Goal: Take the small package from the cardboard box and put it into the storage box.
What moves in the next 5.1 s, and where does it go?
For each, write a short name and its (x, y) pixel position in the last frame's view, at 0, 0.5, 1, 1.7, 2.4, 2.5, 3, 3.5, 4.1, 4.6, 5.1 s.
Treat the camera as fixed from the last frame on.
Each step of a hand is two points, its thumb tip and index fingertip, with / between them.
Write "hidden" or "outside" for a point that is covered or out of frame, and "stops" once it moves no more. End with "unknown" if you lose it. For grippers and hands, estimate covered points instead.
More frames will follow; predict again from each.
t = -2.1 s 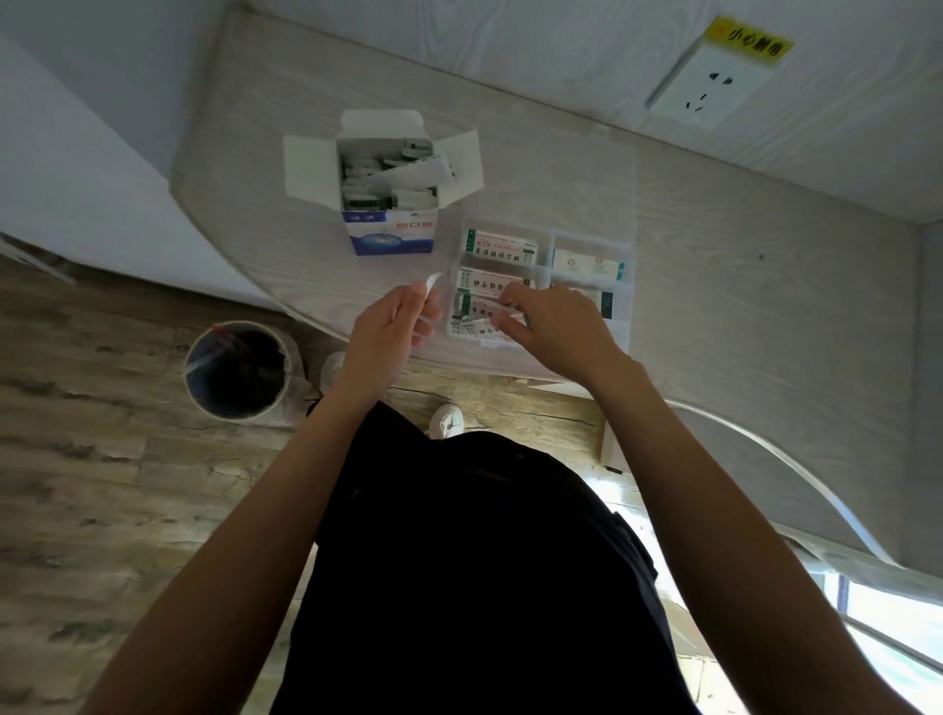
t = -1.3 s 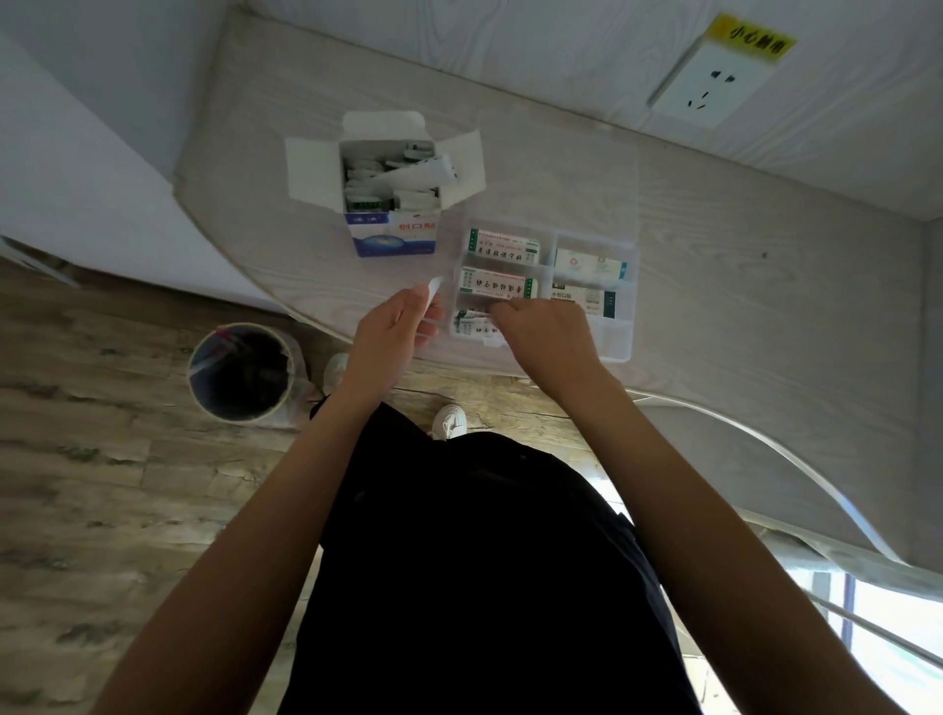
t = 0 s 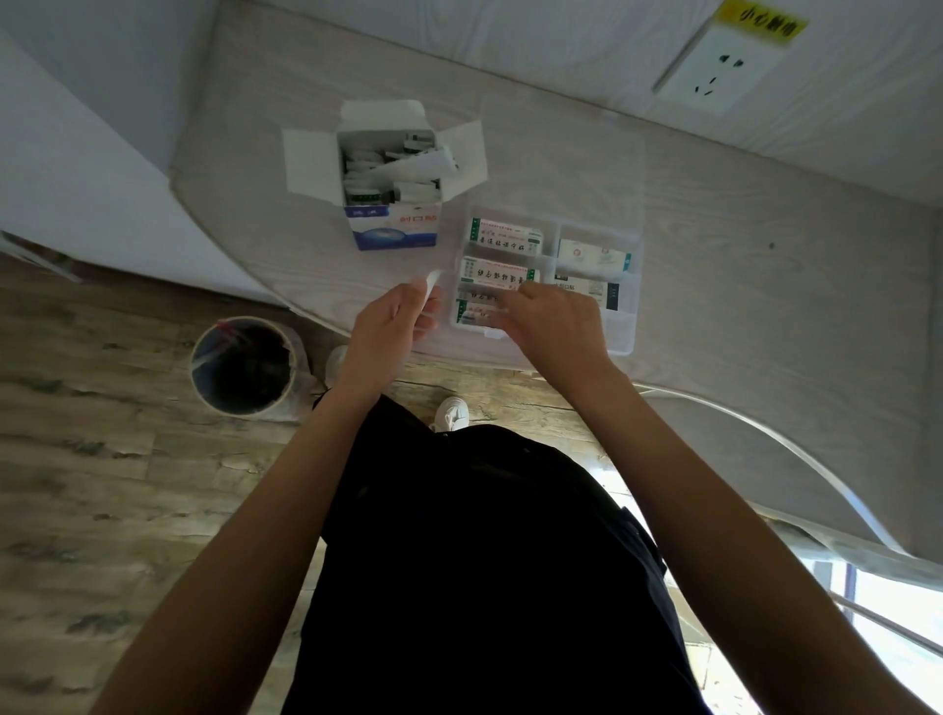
white and teal bandage packet: (430, 282) (435, 283) (437, 286) (432, 288) (439, 285) (440, 286) (452, 291) (635, 242) (601, 254) (623, 235) (623, 235)
left hand: (416, 276)/(441, 292) (419, 280)/(442, 298) (421, 282)/(444, 297) (416, 285)/(440, 300) (427, 285)/(449, 299) (429, 284)/(449, 298) (446, 286)/(453, 301) (590, 274)/(596, 212) (569, 266)/(567, 254) (525, 222)/(545, 202) (387, 214)/(355, 128)
right hand: (507, 329)/(511, 321) (494, 306)/(503, 289) (500, 305)/(492, 293) (482, 302)/(487, 287) (505, 304)/(516, 295) (504, 302)/(510, 296) (492, 290)/(487, 278) (669, 252)/(677, 239) (639, 240)/(624, 234) (613, 212)/(595, 196) (412, 170)/(401, 125)

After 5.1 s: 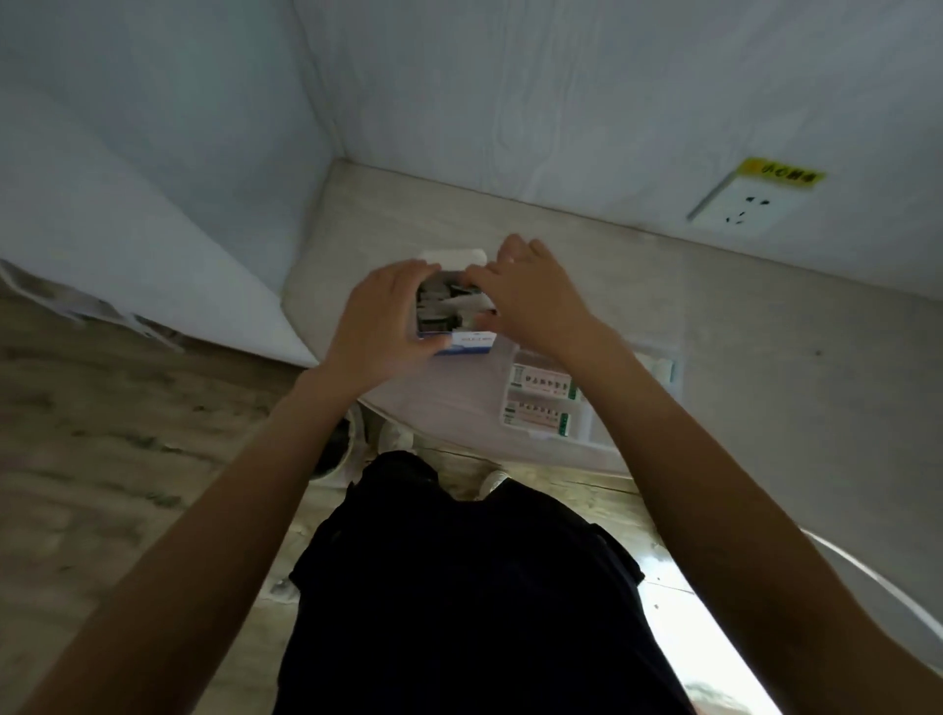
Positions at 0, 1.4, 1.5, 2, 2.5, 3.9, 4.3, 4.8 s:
stack of white bandage packets: hidden (468, 280) (473, 276) (474, 255) (484, 204) (544, 338) (484, 364) (479, 382)
pink and green bandage packet: hidden hidden hidden hidden hidden (596, 358) (586, 376) (527, 415)
left hand: (453, 336)/(430, 268) (491, 288)/(491, 246) (489, 287)/(487, 257) (494, 274)/(475, 268) (500, 229)/(495, 213) (575, 369)/(556, 352) (513, 387)/(507, 382) (484, 372)/(499, 379)
right hand: (474, 302)/(467, 266) (486, 256)/(477, 252) (481, 258)/(479, 251) (491, 223)/(484, 220) (526, 172)/(513, 166) (590, 359)/(586, 362) (588, 370)/(590, 362) (550, 429)/(533, 416)

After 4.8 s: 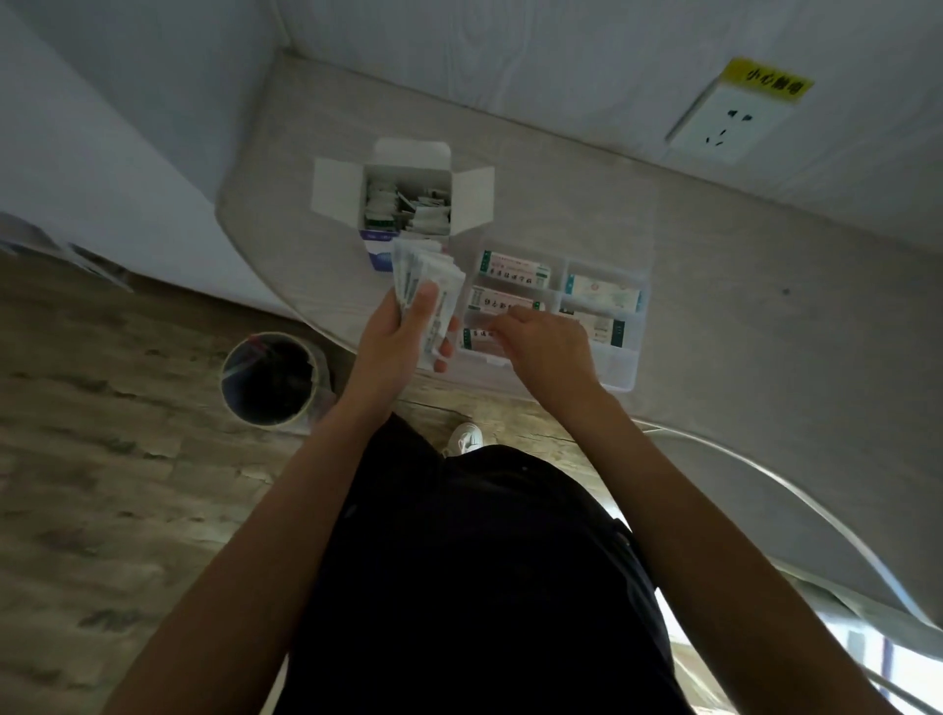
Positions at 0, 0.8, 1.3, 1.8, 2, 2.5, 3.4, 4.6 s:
stack of white bandage packets: (427, 292) (463, 296) (524, 290) (543, 297) (544, 287) (516, 261) (498, 288) (485, 293)
pink and green bandage packet: (483, 341) (533, 346) stops
dark green and white bandage packets: hidden hidden (556, 326) (567, 340) (570, 337) (637, 293) (632, 283) (575, 319)
left hand: (432, 281)/(449, 291) (484, 300)/(475, 284) (545, 312)/(538, 286) (557, 320)/(563, 305) (573, 316)/(566, 304) (538, 270)/(548, 280) (514, 291)/(527, 301) (504, 295)/(514, 306)
right hand: (508, 357)/(491, 342) (530, 278)/(517, 296) (567, 311)/(569, 321) (575, 321)/(569, 316) (581, 318)/(578, 310) (659, 298)/(659, 287) (640, 298)/(653, 242) (589, 315)/(577, 295)

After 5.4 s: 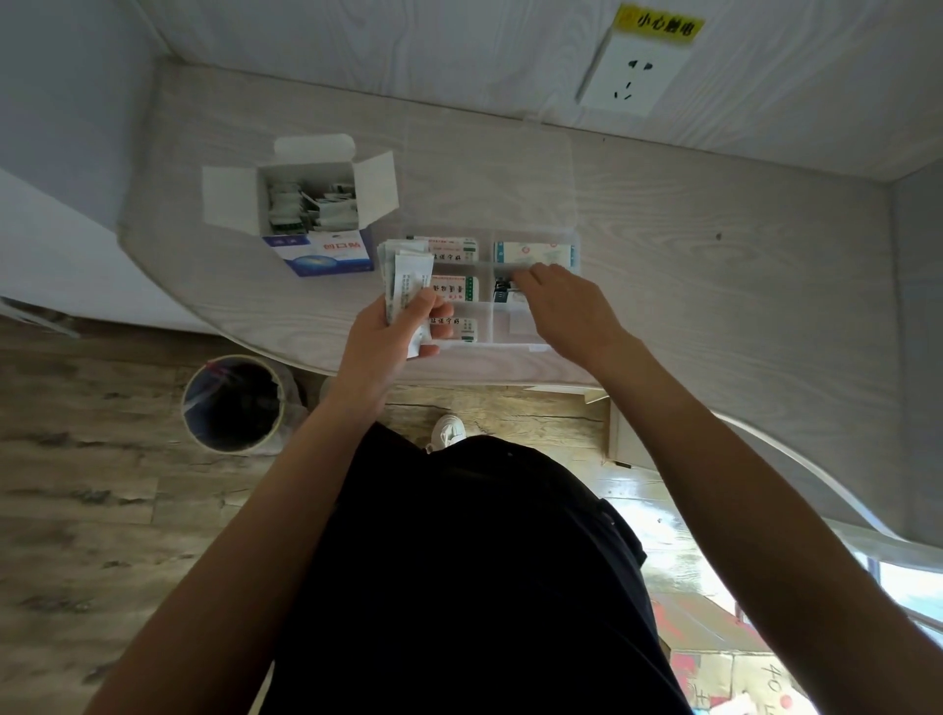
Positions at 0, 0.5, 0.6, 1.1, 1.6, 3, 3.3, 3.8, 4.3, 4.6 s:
stack of white bandage packets: (408, 286) (407, 287) (405, 287) (408, 288) (404, 287) (455, 312) (463, 304) (465, 286) (435, 249) (451, 255)
dark green and white bandage packets: hidden hidden hidden hidden hidden hidden (481, 323) (488, 313) (569, 253) (559, 264)
left hand: (428, 287)/(439, 295) (426, 287)/(438, 297) (424, 288)/(435, 296) (428, 288)/(440, 298) (424, 286)/(436, 297) (482, 328)/(483, 335) (473, 313)/(493, 312) (483, 296)/(493, 302) (441, 252)/(457, 267) (458, 255)/(471, 269)
right hand: (536, 288)/(518, 267) (529, 281)/(520, 269) (527, 285)/(518, 268) (529, 279)/(521, 280) (538, 276)/(534, 263) (485, 293)/(497, 280) (490, 303)/(495, 285) (499, 293)/(497, 283) (600, 234)/(591, 255) (578, 273)/(572, 245)

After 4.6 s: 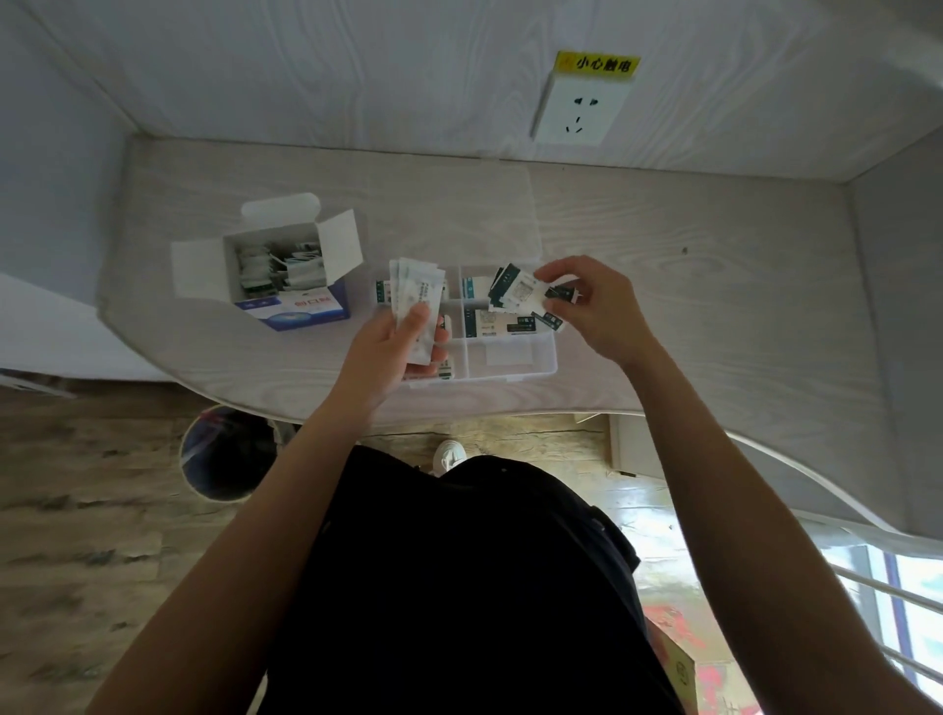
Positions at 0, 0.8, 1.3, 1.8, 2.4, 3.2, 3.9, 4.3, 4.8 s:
stack of white bandage packets: (418, 301) (411, 309) (429, 314) (462, 334) (463, 318) (414, 307) (423, 315) (438, 316) (465, 331)
dark green and white bandage packets: (529, 295) (484, 322) (484, 319) hidden hidden (470, 318) hidden hidden hidden
dark green and white bandage packets: hidden hidden hidden hidden (485, 321) (517, 312) (503, 322) (496, 328) (496, 328)
left hand: (425, 300)/(440, 312) (417, 307)/(435, 318) (429, 312)/(452, 326) (469, 344)/(458, 322) (449, 310)/(469, 325) (410, 308)/(419, 300) (423, 326)/(427, 308) (430, 322)/(440, 312) (453, 318)/(469, 324)
right hand: (548, 303)/(538, 277) (501, 314)/(503, 311) (502, 317)/(501, 316) (481, 295)/(471, 313) (505, 301)/(491, 297) (554, 296)/(547, 279) (540, 303)/(542, 291) (525, 288)/(525, 286) (478, 328)/(481, 323)

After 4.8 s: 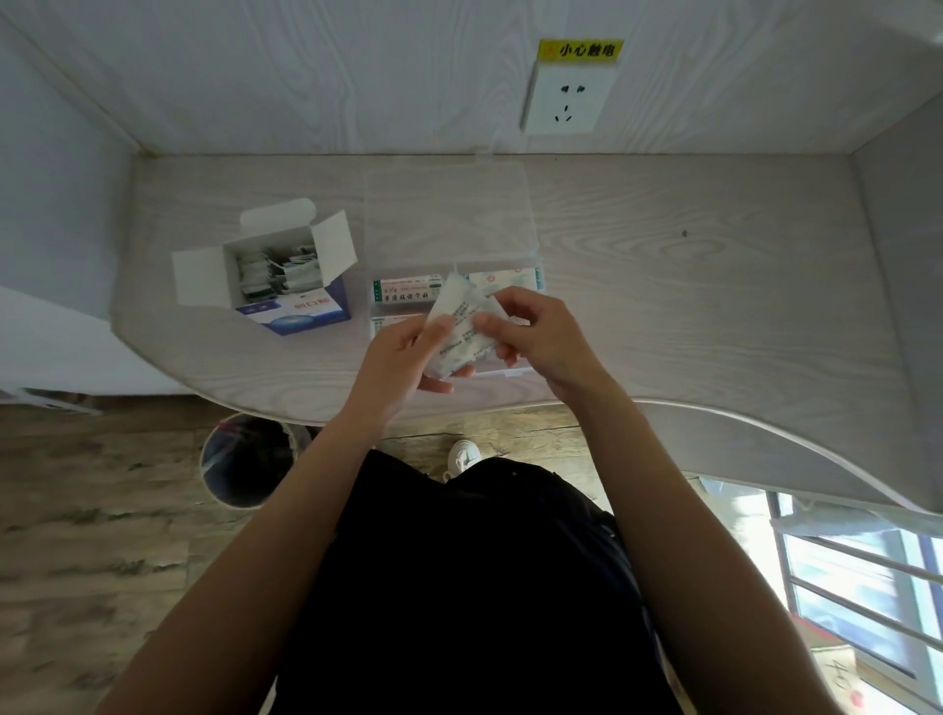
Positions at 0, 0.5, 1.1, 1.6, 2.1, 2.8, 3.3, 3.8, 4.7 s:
dark green and white bandage packets: hidden (508, 289) (502, 305) (484, 315) (502, 311) (502, 311) (502, 311) (503, 309) (324, 288)
white and teal bandage packet: (445, 301) (400, 313) (411, 318) (430, 337) (489, 289) (500, 284) (496, 286) (503, 284) (503, 284)
left hand: (448, 311)/(465, 317) (395, 317)/(422, 326) (393, 321)/(420, 327) (438, 347)/(423, 312) (488, 301)/(476, 268) (473, 277)/(471, 264) (476, 274)/(469, 256) (482, 315)/(470, 295) (286, 307)/(225, 234)
right hand: (474, 321)/(477, 315) (525, 304)/(528, 289) (526, 289)/(501, 280) (506, 307)/(508, 304) (534, 273)/(528, 271) (516, 270)/(532, 257) (522, 276)/(517, 272) (517, 313)/(531, 305) (289, 243)/(290, 233)

